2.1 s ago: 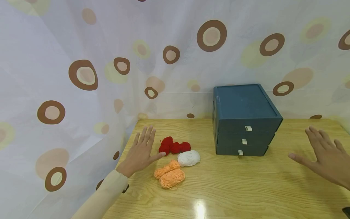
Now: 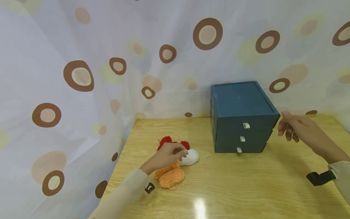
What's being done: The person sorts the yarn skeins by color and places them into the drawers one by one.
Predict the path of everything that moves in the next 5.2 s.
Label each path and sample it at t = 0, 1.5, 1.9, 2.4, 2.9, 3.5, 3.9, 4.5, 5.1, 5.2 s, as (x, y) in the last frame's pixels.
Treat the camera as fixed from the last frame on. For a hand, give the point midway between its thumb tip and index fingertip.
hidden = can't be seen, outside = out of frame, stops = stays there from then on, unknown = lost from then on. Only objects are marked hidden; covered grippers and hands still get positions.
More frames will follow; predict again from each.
left hand: (191, 153) (203, 151) (210, 151) (223, 150) (230, 148) (238, 146) (243, 145) (248, 136) (251, 132) (252, 132)

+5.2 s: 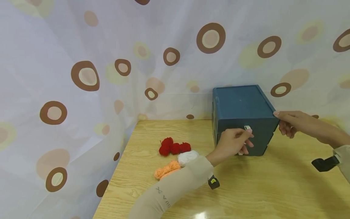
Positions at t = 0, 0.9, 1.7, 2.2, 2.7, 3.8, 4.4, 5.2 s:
blue top drawer with white tab: (249, 126) (249, 126) (249, 127) (250, 131) (251, 133) (256, 141) (258, 146) (258, 146)
left hand: (253, 134) (253, 128) (254, 133) (254, 136) (256, 140) (261, 151) (264, 157) (258, 183)

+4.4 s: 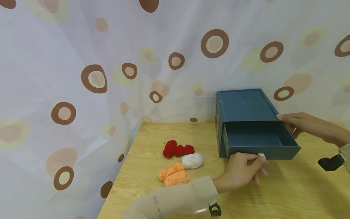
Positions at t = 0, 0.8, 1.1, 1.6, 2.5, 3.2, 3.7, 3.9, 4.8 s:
left hand: (268, 158) (263, 185) (248, 181) (220, 167) (190, 168) (183, 177) (182, 182) (180, 184) (182, 181)

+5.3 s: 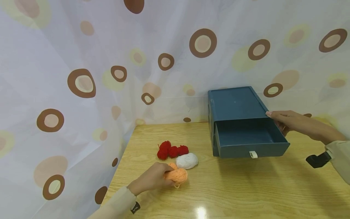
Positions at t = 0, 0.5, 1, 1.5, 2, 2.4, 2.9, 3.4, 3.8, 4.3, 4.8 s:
thick orange yarn skein: (176, 176) (177, 170) (179, 163) (182, 159) (184, 156) (184, 150) (186, 144) (191, 137) (198, 134) (205, 130) (213, 128)
left hand: (178, 178) (181, 172) (183, 167) (186, 162) (186, 161) (188, 154) (190, 147) (193, 141) (199, 138) (206, 134) (214, 133)

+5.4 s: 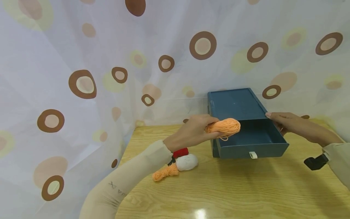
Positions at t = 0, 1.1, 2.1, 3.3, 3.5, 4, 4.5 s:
thick orange yarn skein: (224, 127) (241, 129) (241, 140) (238, 143) stops
left hand: (224, 130) (239, 133) (239, 142) (230, 133) (226, 133) (212, 139) (199, 146)

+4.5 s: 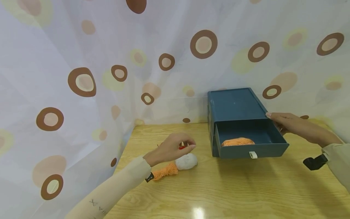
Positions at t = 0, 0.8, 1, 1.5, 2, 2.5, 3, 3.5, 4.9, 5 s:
thin orange yarn skein: (165, 172) (165, 172) (165, 172) (165, 172) (166, 171) (165, 171) (166, 170) (166, 169) (171, 156) (172, 156)
left hand: (199, 145) (183, 157) (180, 159) (175, 164) (171, 170) (170, 170) (170, 170) (171, 169) (175, 157) (176, 157)

